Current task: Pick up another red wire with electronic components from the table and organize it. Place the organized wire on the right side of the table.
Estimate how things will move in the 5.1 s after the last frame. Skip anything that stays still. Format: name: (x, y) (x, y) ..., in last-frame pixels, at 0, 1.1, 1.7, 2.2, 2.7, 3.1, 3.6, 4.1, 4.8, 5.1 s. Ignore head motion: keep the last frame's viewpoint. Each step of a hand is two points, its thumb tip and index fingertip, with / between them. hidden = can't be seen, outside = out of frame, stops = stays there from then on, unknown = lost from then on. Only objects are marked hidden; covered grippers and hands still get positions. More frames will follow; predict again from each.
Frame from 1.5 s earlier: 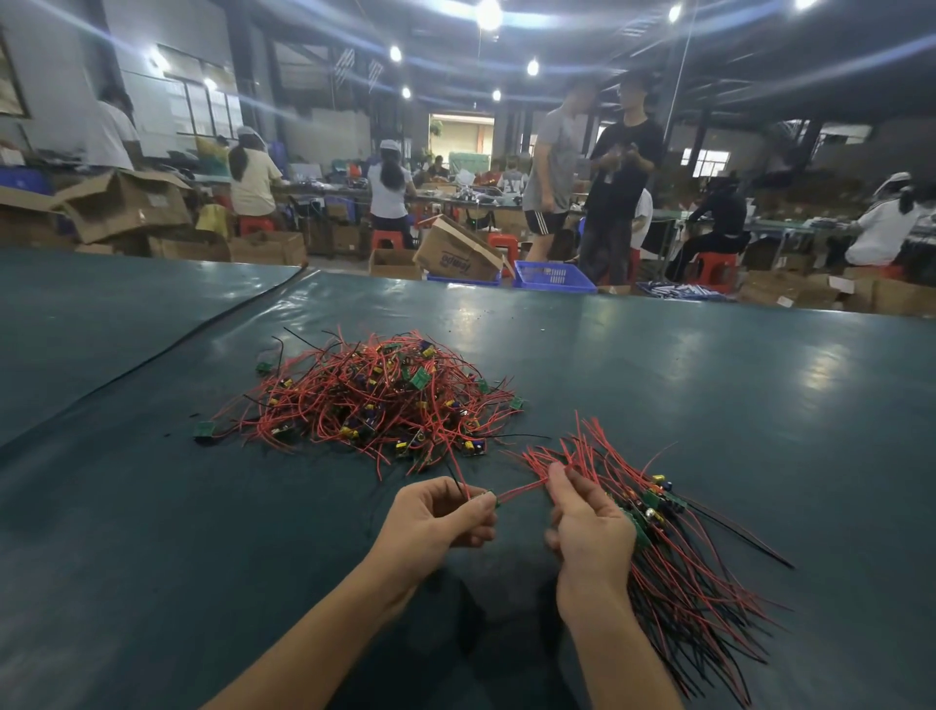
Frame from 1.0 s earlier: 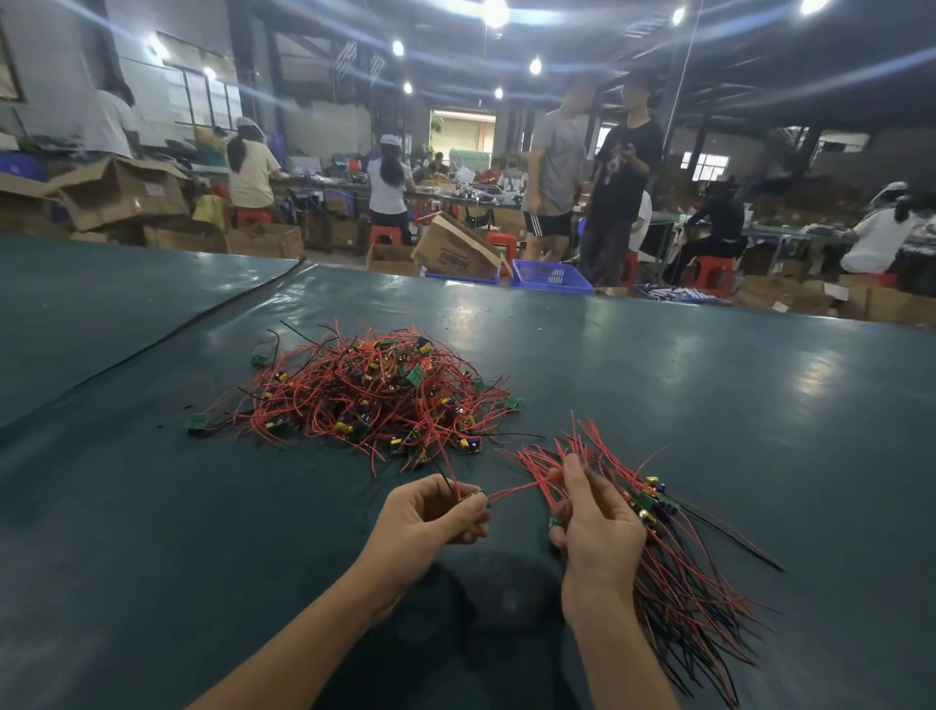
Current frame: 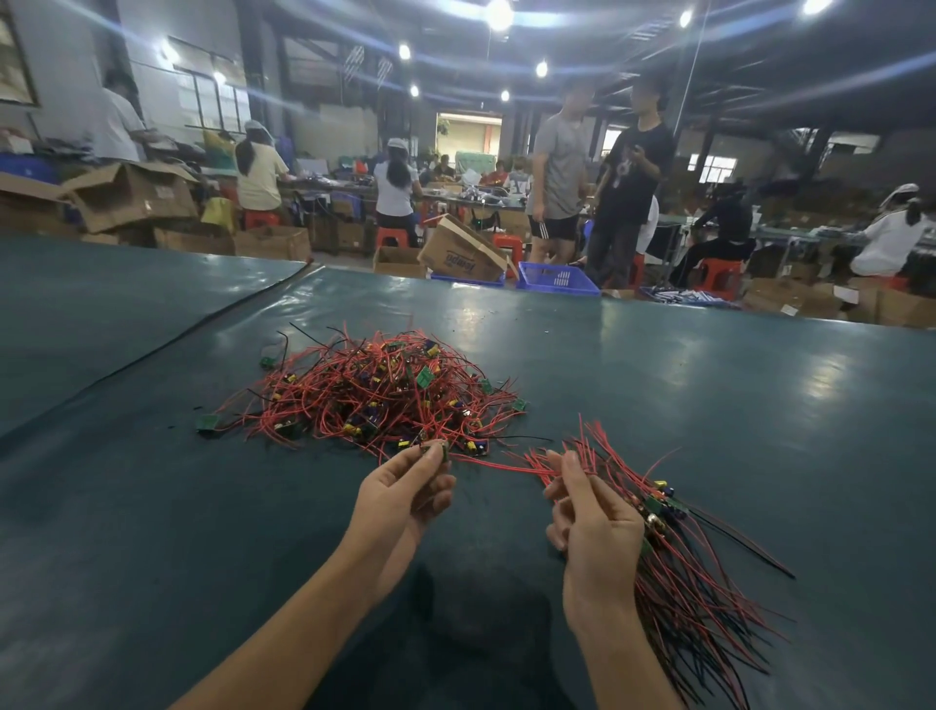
small circuit board with red and black wires: (442, 454) (502, 482) (484, 491) (483, 503) (457, 480) (481, 491) (479, 495) (511, 497) (580, 493) (584, 495)
left hand: (441, 454)/(449, 452) (514, 512)/(499, 525) (490, 482)/(497, 510) (491, 495)/(474, 529) (470, 477)/(455, 515) (491, 484)/(478, 524) (495, 488)/(473, 526) (486, 477)/(484, 533) (444, 460)/(440, 469) (439, 456)/(419, 412)
right hand: (569, 452)/(545, 461) (519, 473)/(496, 499) (491, 481)/(472, 497) (555, 465)/(538, 473) (569, 459)/(531, 468) (493, 474)/(467, 490) (580, 457)/(551, 465) (530, 472)/(486, 533) (559, 475)/(554, 470) (543, 481)/(545, 468)

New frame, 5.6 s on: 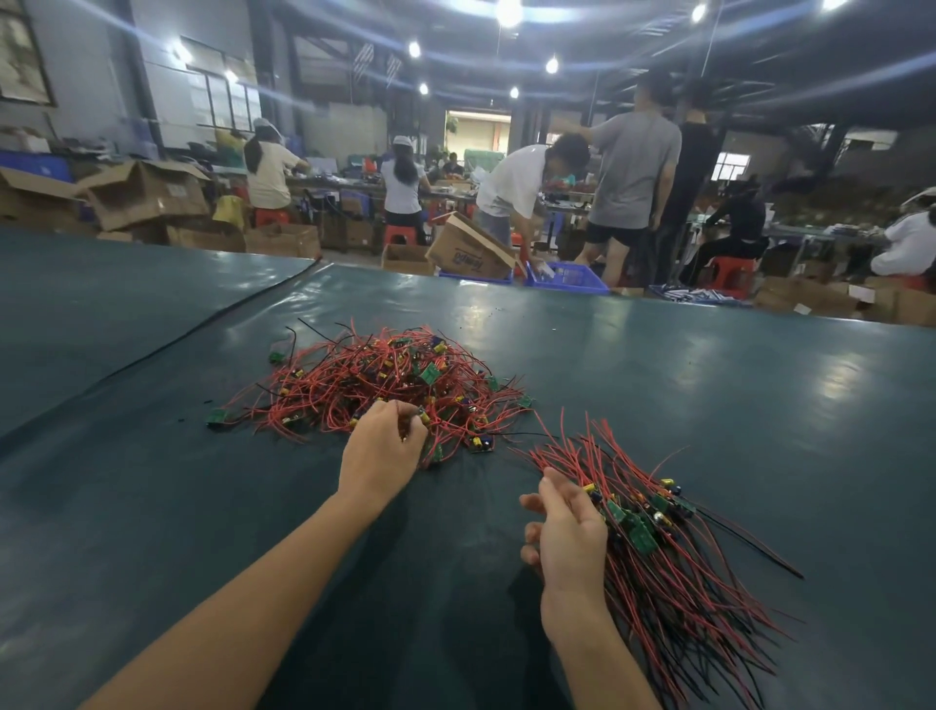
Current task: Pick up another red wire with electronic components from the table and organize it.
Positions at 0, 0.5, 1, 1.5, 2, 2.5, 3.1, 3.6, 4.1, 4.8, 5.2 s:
small circuit board with red and black wires: (408, 423) (477, 491) (519, 482) (470, 492) (485, 494) (476, 495) (479, 497) (466, 491) (472, 477) (407, 435) (454, 493)
left hand: (412, 414)/(413, 413) (458, 485)/(473, 480) (419, 436)/(407, 441) (464, 465)/(477, 532) (483, 477)/(473, 537) (481, 473)/(470, 534) (482, 478)/(459, 545) (468, 471)/(450, 533) (471, 465)/(484, 504) (394, 422)/(419, 442) (463, 452)/(459, 507)
right hand: (540, 479)/(537, 468) (489, 471)/(465, 501) (538, 466)/(510, 499) (477, 480)/(454, 501) (497, 470)/(474, 486) (568, 455)/(544, 461) (554, 461)/(526, 469) (555, 461)/(548, 445) (570, 467)/(564, 448) (597, 448)/(554, 445) (477, 474)/(452, 512)

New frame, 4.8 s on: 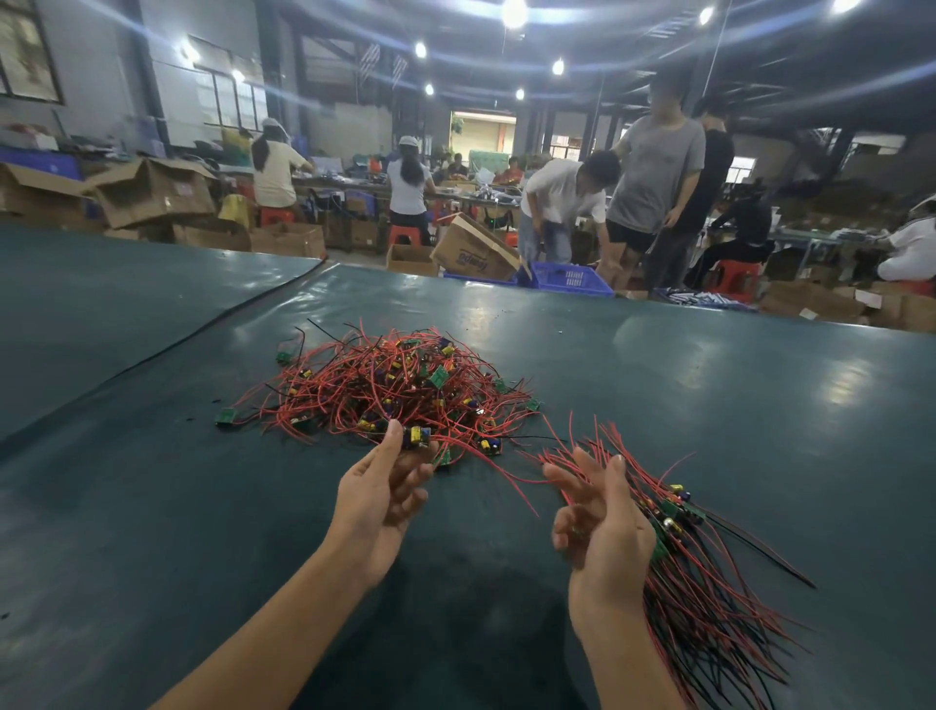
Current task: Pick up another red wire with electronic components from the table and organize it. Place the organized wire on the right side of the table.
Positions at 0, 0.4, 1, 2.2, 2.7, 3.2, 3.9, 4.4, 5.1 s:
small circuit board with red and black wires: (417, 438) (465, 497) (483, 485) (462, 491) (491, 501) (480, 504) (479, 508) (612, 502) hidden
left hand: (404, 424)/(429, 445) (475, 456)/(470, 511) (491, 489)/(492, 516) (471, 486)/(453, 527) (502, 489)/(513, 529) (491, 497)/(467, 540) (490, 481)/(454, 543) (477, 472)/(477, 529) (464, 423)/(462, 394)
right hand: (610, 454)/(565, 450) (489, 479)/(463, 516) (495, 479)/(482, 492) (583, 458)/(569, 465) (488, 478)/(464, 488) (592, 460)/(567, 460) (494, 480)/(445, 538) (646, 489)/(591, 500) (573, 476)/(554, 472)

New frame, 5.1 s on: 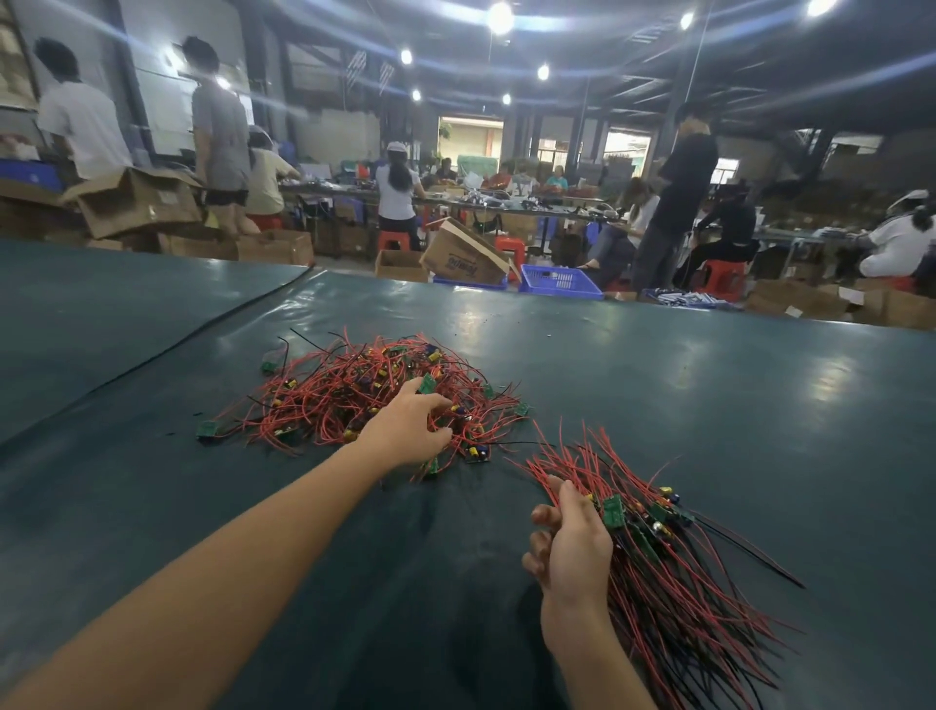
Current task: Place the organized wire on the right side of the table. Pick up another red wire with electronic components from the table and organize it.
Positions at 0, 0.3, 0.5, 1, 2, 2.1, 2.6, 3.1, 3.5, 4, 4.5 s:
small circuit board with red and black wires: (427, 384) (435, 392) (437, 410) (448, 438) (480, 505) (489, 501) (488, 503) (481, 508) (481, 516) (474, 517) (461, 508)
left hand: (451, 430)/(449, 400) (446, 426)/(434, 402) (442, 424)/(434, 390) (445, 444)/(455, 437) (485, 543)/(491, 534) (485, 534)/(493, 521) (489, 489)/(490, 565) (492, 501)/(505, 534) (494, 493)/(489, 554) (491, 501)/(489, 553) (474, 487)/(467, 543)
right hand: (560, 481)/(541, 477) (550, 478)/(531, 480) (541, 478)/(521, 483) (536, 478)/(515, 486) (494, 496)/(483, 505) (506, 491)/(496, 501) (516, 487)/(509, 493) (493, 496)/(483, 498) (553, 480)/(554, 488) (482, 488)/(465, 504) (588, 471)/(559, 473)

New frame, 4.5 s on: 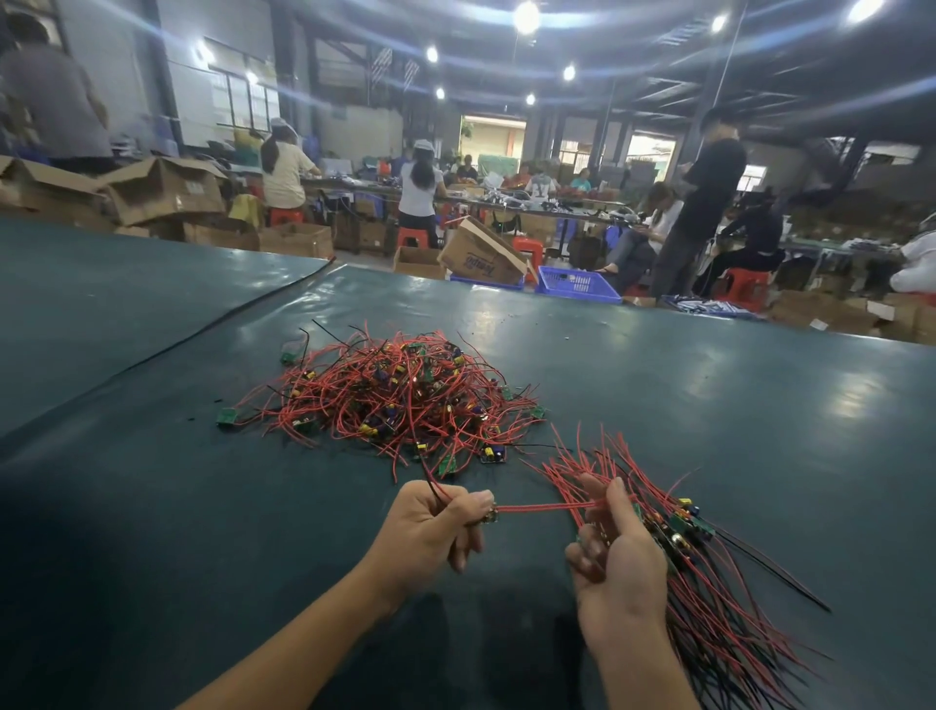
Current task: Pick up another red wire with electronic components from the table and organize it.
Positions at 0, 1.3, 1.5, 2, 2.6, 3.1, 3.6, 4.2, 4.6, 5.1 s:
small circuit board with red and black wires: (487, 511) (490, 548) (476, 530) (492, 508) (502, 515) (491, 513) (499, 515) (484, 510) (487, 520) (616, 510)
left hand: (493, 488)/(484, 545) (514, 510)/(531, 549) (502, 485)/(520, 541) (535, 512)/(532, 559) (505, 498)/(498, 555) (501, 498)/(486, 550) (504, 503)/(492, 555) (494, 493)/(482, 547) (492, 470)/(491, 549) (473, 473)/(481, 530)
right hand: (608, 479)/(578, 479) (481, 513)/(461, 525) (481, 511)/(474, 528) (511, 494)/(502, 505) (505, 498)/(484, 509) (598, 488)/(581, 486) (496, 492)/(470, 514) (607, 477)/(579, 482) (498, 493)/(463, 572) (635, 497)/(584, 503)

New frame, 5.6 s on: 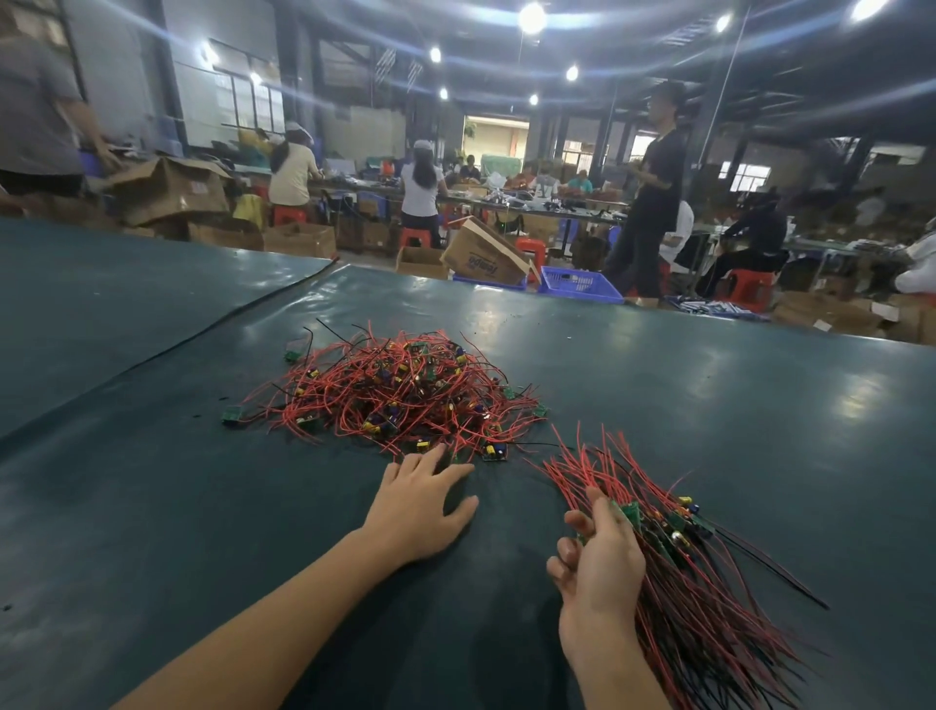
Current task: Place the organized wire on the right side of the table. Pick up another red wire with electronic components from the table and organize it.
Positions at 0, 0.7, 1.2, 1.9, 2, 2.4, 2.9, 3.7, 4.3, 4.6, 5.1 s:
small circuit board with red and black wires: (446, 467) (448, 487) (483, 517) (489, 514) (490, 515) (498, 524) (498, 513) (508, 515) (485, 481) (447, 482) (491, 516)
left hand: (476, 495)/(470, 459) (439, 472)/(459, 468) (469, 497)/(485, 503) (487, 499)/(466, 511) (487, 502)/(469, 510) (494, 524)/(502, 523) (501, 510)/(503, 509) (504, 517)/(512, 510) (471, 488)/(476, 475) (450, 462)/(473, 467) (490, 500)/(506, 505)
right hand: (596, 495)/(582, 486) (559, 490)/(537, 490) (499, 492)/(476, 517) (502, 489)/(480, 501) (504, 490)/(482, 503) (512, 488)/(491, 501) (625, 477)/(601, 505) (569, 477)/(541, 495) (621, 465)/(593, 469) (651, 480)/(564, 468) (509, 483)/(476, 501)

